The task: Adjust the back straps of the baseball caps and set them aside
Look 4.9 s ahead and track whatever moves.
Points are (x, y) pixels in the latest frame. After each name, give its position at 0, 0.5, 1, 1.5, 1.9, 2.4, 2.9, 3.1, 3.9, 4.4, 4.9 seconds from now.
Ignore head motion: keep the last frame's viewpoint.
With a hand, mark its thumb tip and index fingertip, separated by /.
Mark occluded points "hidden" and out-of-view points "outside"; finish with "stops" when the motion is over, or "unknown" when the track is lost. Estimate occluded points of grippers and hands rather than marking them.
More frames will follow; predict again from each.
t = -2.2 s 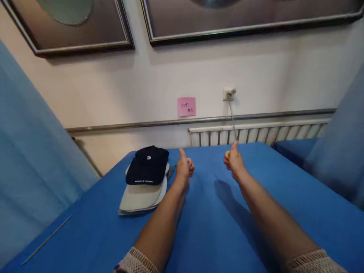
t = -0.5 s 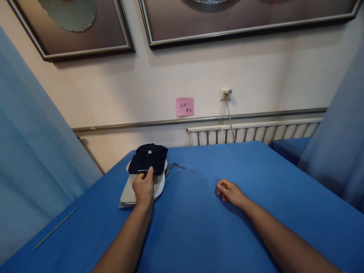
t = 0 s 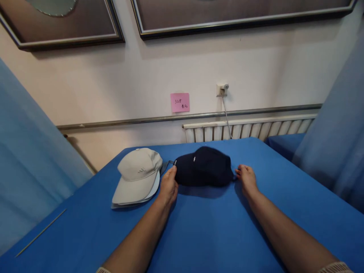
navy baseball cap: (205, 167) (205, 174) (205, 181) (210, 174) (207, 170) (205, 168) (204, 170) (203, 170) stops
right hand: (239, 165)/(238, 167) (222, 177)/(223, 176) (220, 179)/(223, 176) (226, 171)/(228, 174) (219, 182)/(216, 181) (221, 191)/(214, 194) (213, 198)/(211, 192) (212, 194)/(213, 193) (206, 192)/(208, 192) (210, 193)/(207, 189) (212, 192)/(211, 189)

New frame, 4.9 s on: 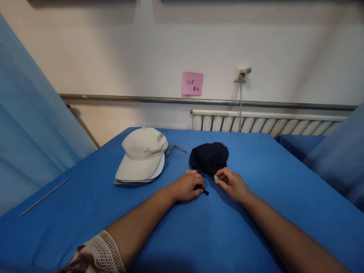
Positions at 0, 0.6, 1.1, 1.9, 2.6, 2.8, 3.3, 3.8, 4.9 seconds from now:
left hand: (202, 192)/(206, 191) (208, 181)/(209, 182) (208, 180)/(208, 182) (208, 181)/(209, 182) (207, 182)/(209, 182) (207, 181)/(208, 181) (208, 182)/(209, 182) (209, 182)/(209, 182) (205, 183)/(209, 176)

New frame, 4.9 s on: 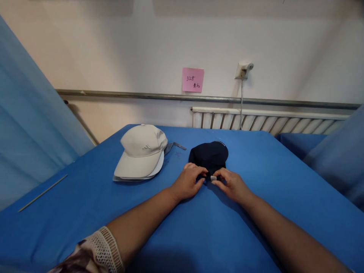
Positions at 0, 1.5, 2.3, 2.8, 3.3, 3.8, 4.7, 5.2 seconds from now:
left hand: (204, 180)/(209, 174) (205, 181)/(209, 180) (206, 175)/(205, 172) (210, 185)/(210, 181) (206, 182)/(208, 180) (208, 179)/(209, 174) (212, 180)/(212, 174) (212, 180)/(213, 175)
right hand: (214, 182)/(213, 178) (213, 184)/(213, 181) (231, 159)/(227, 165) (214, 177)/(218, 181) (222, 176)/(220, 183) (217, 178)/(219, 172) (217, 173)/(218, 179) (212, 177)/(217, 180)

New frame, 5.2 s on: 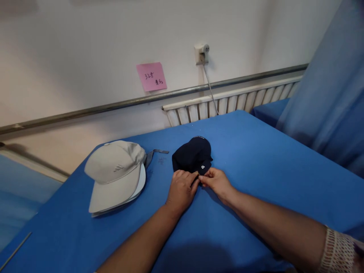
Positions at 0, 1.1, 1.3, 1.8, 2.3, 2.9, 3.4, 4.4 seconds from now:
left hand: (199, 180)/(199, 174) (199, 180)/(198, 174) (198, 179)/(198, 171) (185, 171)/(187, 168) (184, 171)/(187, 167) (195, 178)/(196, 176) (193, 177)/(195, 175) (197, 178)/(195, 179)
right hand: (197, 177)/(204, 177) (201, 173)/(202, 178) (198, 175)/(199, 179) (197, 172)/(194, 165) (197, 175)/(195, 169) (197, 174)/(198, 181) (195, 170)/(201, 179) (197, 173)/(202, 173)

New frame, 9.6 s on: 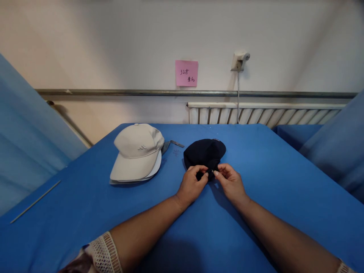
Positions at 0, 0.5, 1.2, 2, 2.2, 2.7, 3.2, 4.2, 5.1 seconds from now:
left hand: (206, 175)/(208, 170) (208, 174)/(211, 172) (208, 181)/(212, 175) (208, 178)/(210, 172) (208, 178)/(211, 173) (208, 175)/(209, 172) (213, 179)/(214, 172) (210, 178)/(211, 175) (208, 171)/(207, 169)
right hand: (214, 172)/(216, 170) (214, 172)/(215, 171) (214, 171)/(215, 173) (214, 170)/(214, 168) (214, 171)/(213, 168) (214, 171)/(213, 169) (214, 170)/(220, 169) (214, 171)/(216, 178) (214, 176)/(214, 177)

